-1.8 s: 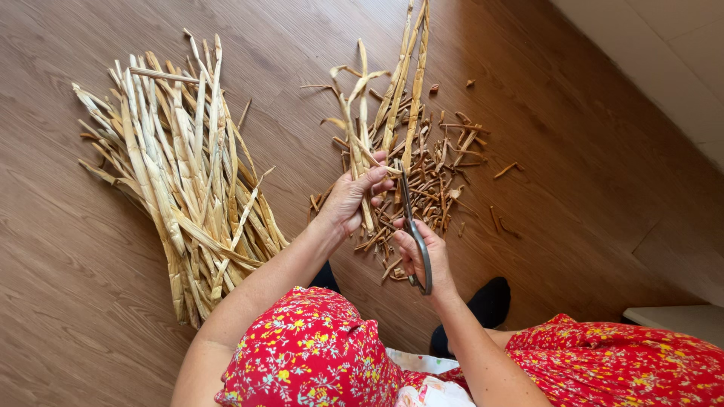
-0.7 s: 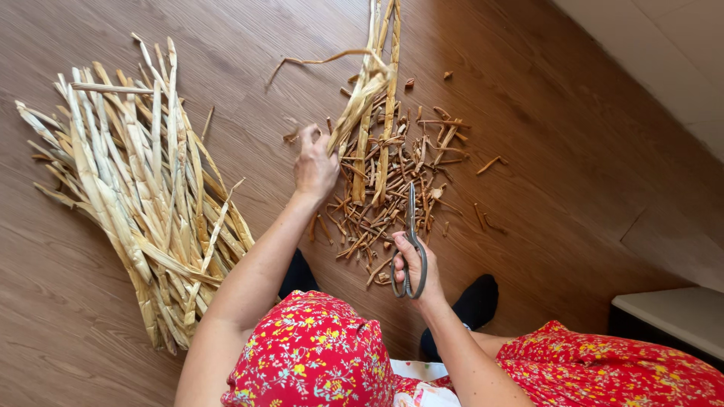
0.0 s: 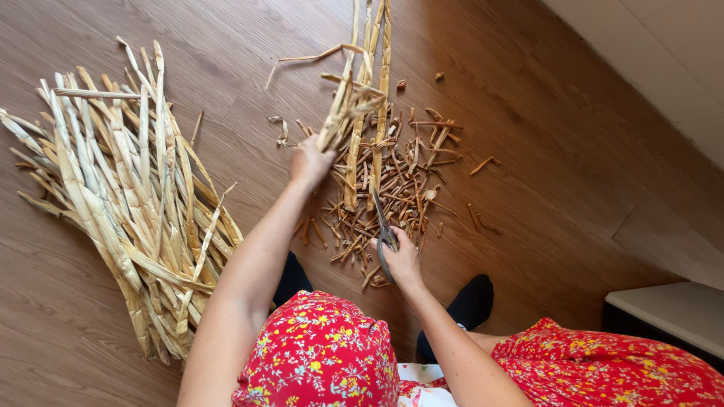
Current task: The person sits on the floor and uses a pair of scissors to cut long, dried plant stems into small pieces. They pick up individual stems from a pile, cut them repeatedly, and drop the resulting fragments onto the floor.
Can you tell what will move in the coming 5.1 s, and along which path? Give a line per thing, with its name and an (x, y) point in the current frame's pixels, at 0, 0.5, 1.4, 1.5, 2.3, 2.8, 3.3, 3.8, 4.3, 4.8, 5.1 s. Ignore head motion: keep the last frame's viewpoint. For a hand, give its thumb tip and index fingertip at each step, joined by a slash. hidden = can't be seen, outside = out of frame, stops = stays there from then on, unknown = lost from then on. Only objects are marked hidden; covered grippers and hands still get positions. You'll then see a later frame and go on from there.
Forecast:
metal scissors: (384, 230) (398, 234) (386, 180) (380, 178) (390, 164) (404, 147) (364, 215) (437, 318) (477, 286) (479, 308) (538, 291)
small bundle of dried plant stems: (338, 113) (339, 106) (314, 113) (309, 112) (337, 128) (325, 105) (316, 151) (333, 229) (366, 239) (439, 285) (438, 300)
long dried plant stem: (382, 104) (382, 104) (382, 104) (382, 104) (382, 104) (384, 87) hidden hidden hidden hidden hidden
long dried plant stem: (358, 127) (358, 127) (358, 127) (358, 127) (349, 102) hidden hidden hidden hidden hidden hidden
left hand: (335, 152)/(331, 147) (348, 148)/(344, 143) (321, 143)/(316, 141) (316, 145)/(316, 139) (346, 161)/(342, 152) (335, 136)/(337, 124) (333, 171)/(344, 166) (375, 250)/(354, 175) (386, 265)/(384, 238) (413, 313)/(423, 276) (411, 324)/(429, 289)
right hand: (373, 241)/(389, 229) (386, 231)/(393, 225) (374, 190)/(392, 181) (378, 189)/(386, 177) (388, 176)/(396, 163) (385, 157)/(395, 140) (345, 223)/(357, 200) (387, 348)/(381, 298) (437, 296)/(448, 275) (446, 296)/(491, 297) (489, 275)/(523, 271)

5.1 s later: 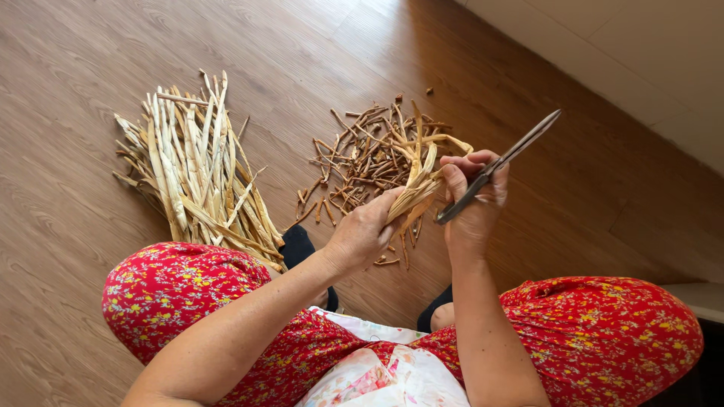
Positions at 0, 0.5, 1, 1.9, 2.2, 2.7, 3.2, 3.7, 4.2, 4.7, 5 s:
metal scissors: (486, 173) (512, 171) (573, 185) (596, 203) (603, 209) (623, 222) (625, 225) (557, 182) (441, 155) (432, 156) (453, 156)
small bundle of dried plant stems: (414, 192) (408, 192) (391, 175) (303, 125) (254, 106) (171, 94) (144, 84) (246, 88) (373, 152) (378, 157) (374, 162)
left hand: (398, 221)/(408, 186) (409, 222)/(405, 192) (382, 207)/(383, 172) (317, 152)/(306, 134) (275, 127)/(258, 116) (195, 108)/(185, 95) (166, 92)/(155, 82) (269, 104)/(260, 85) (372, 179)/(367, 156) (376, 186)/(369, 162) (376, 191)/(366, 173)
right hand: (448, 166)/(471, 157) (473, 163)/(494, 155) (545, 163)/(563, 164) (585, 171)/(595, 176) (595, 176)/(603, 180) (619, 188)/(627, 194) (629, 191)/(635, 200) (526, 161)/(546, 162) (404, 161)/(424, 147) (403, 164)/(422, 151) (419, 159)/(440, 152)

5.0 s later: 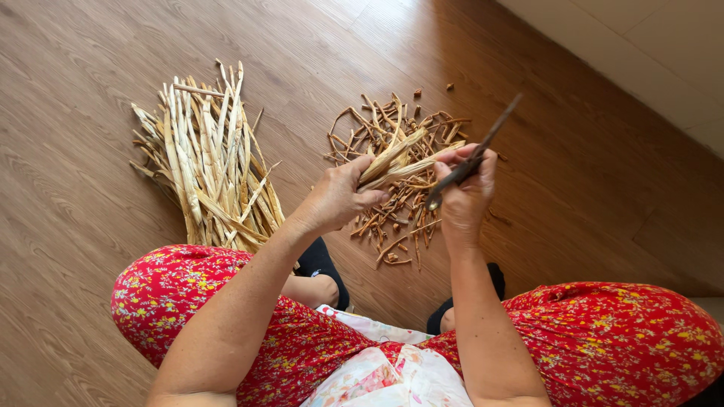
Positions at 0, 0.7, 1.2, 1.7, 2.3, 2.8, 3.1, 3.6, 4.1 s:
metal scissors: (471, 162) (538, 185) (405, 201) (426, 200) (377, 232) (429, 202) (440, 196) (464, 194) (471, 185)
small bundle of dried plant stems: (388, 165) (318, 119) (391, 173) (401, 180) (362, 160) (332, 130) (341, 164) (332, 158) (330, 161)
left hand: (389, 195)/(379, 176) (331, 127)/(334, 120) (390, 218)/(374, 177) (402, 189)/(409, 188) (375, 146)/(386, 136) (336, 146)/(348, 144) (342, 177)/(348, 167) (325, 173)/(333, 160) (317, 178)/(331, 158)
right hand: (435, 163)/(457, 157) (515, 168)/(528, 169) (383, 199)/(387, 189) (400, 204)/(410, 187) (357, 241)/(362, 220) (404, 213)/(421, 179) (416, 202)/(431, 172) (439, 195)/(446, 179) (452, 189)/(453, 176)

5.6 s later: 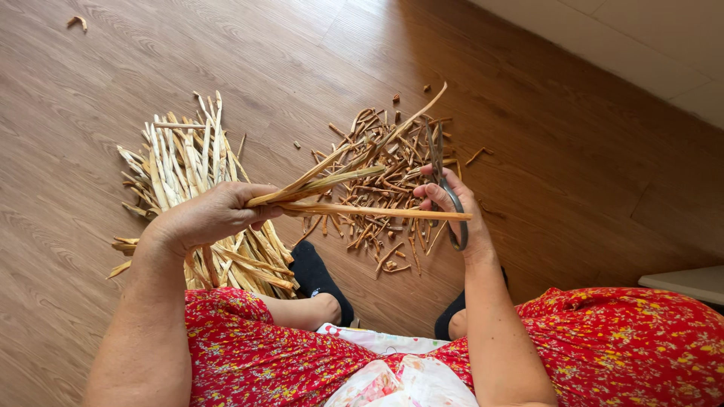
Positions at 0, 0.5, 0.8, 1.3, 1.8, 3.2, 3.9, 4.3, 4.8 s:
metal scissors: (440, 181) (442, 177) (453, 170) (407, 188) (394, 202) (356, 220) (398, 195) (357, 205) (419, 179)
small bundle of dried plant stems: (288, 198) (290, 204) (283, 191) (284, 192) (248, 134) (271, 149) (271, 140) (308, 143) (392, 173)
left hand: (280, 215)/(294, 208) (285, 223)/(301, 212) (277, 211)/(293, 205) (280, 211)/(299, 204) (258, 150)/(271, 155) (281, 167)/(278, 182) (285, 135)/(304, 142) (313, 120)/(335, 122) (410, 227)/(398, 167)
right hand: (428, 184)/(424, 171) (431, 182)/(425, 170) (439, 179)/(430, 171) (415, 190)/(394, 185) (396, 204)/(380, 202) (360, 228)/(344, 223) (380, 199)/(380, 189) (329, 233)/(341, 202) (389, 193)/(388, 186)

